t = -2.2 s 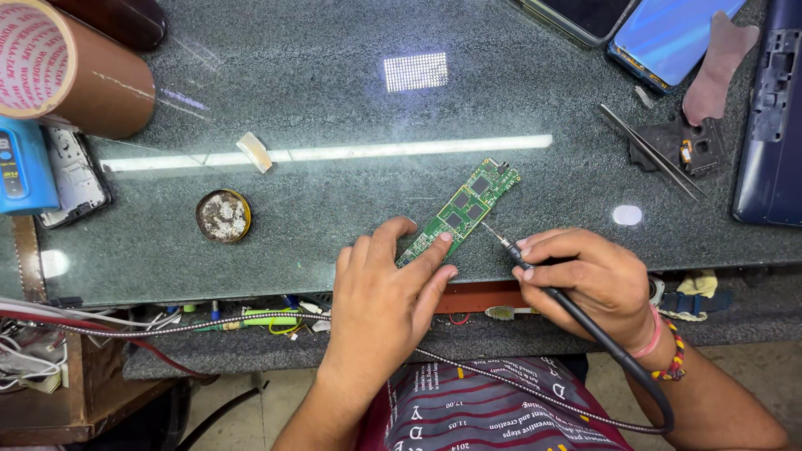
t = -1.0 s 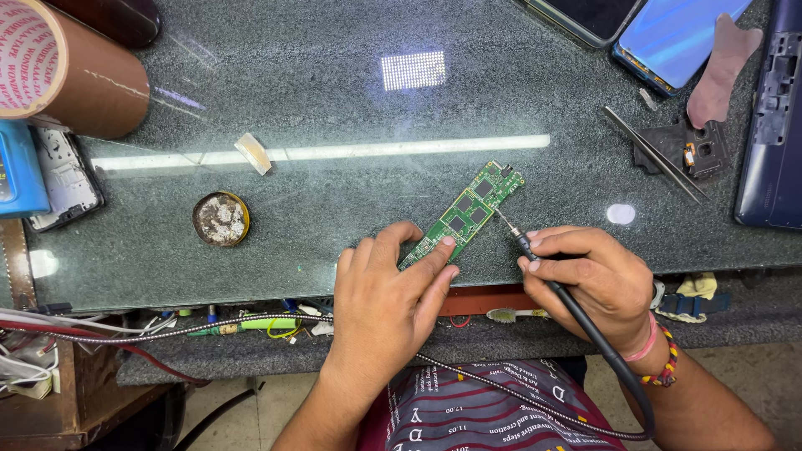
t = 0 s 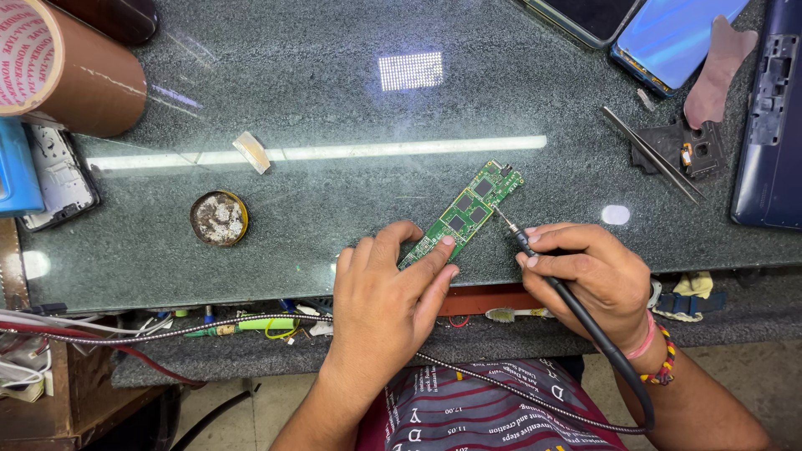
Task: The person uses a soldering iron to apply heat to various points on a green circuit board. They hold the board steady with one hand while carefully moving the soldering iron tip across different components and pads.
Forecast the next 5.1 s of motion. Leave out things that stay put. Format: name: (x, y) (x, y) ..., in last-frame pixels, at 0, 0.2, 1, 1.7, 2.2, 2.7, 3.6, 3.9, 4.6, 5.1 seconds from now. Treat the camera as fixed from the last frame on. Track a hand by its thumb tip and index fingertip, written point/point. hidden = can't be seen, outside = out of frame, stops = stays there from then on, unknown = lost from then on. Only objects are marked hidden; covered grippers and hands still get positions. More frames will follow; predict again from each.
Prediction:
green circuit board: (451, 231) (451, 230) (451, 231) (444, 232) (440, 236) (442, 237) (463, 201) stops
black soldering iron: (556, 286) (557, 287) (557, 289) (549, 289) (559, 284) (624, 285) (551, 300) (549, 300) (540, 314) (534, 316)
right hand: (517, 265)/(534, 262) (518, 265)/(534, 262) (518, 266)/(536, 264) (519, 275)/(530, 270) (529, 273)/(553, 268) (623, 296)/(615, 265) (514, 286)/(527, 282) (510, 289)/(525, 285) (499, 309)/(510, 299) (494, 312)/(503, 304)

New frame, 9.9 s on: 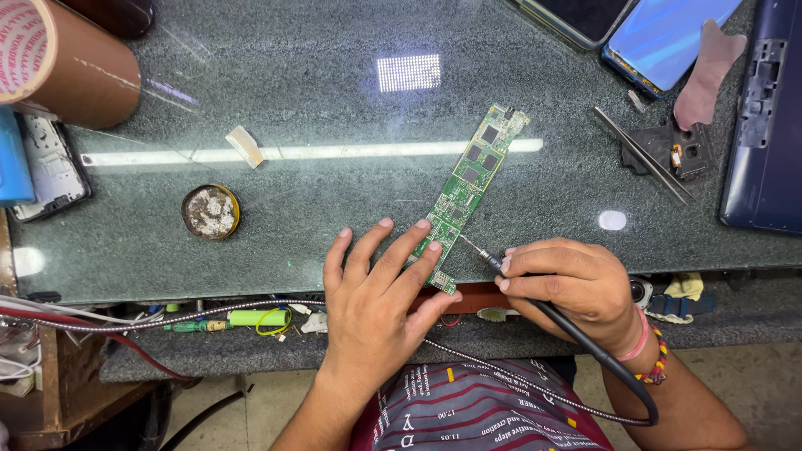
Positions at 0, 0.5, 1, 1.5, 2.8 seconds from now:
green circuit board: (464, 194) (466, 193) (450, 187) (447, 184) (437, 191)
black soldering iron: (540, 302) (547, 301) (558, 305) (558, 309) (526, 309)
left hand: (455, 298)/(433, 251) (453, 299)/(435, 248) (466, 295)/(436, 247) (481, 287)/(460, 249) (517, 375)/(553, 371)
right hand: (502, 290)/(507, 284) (508, 286)/(521, 280) (523, 291)/(538, 282) (522, 298)/(536, 291) (496, 289)/(506, 286)

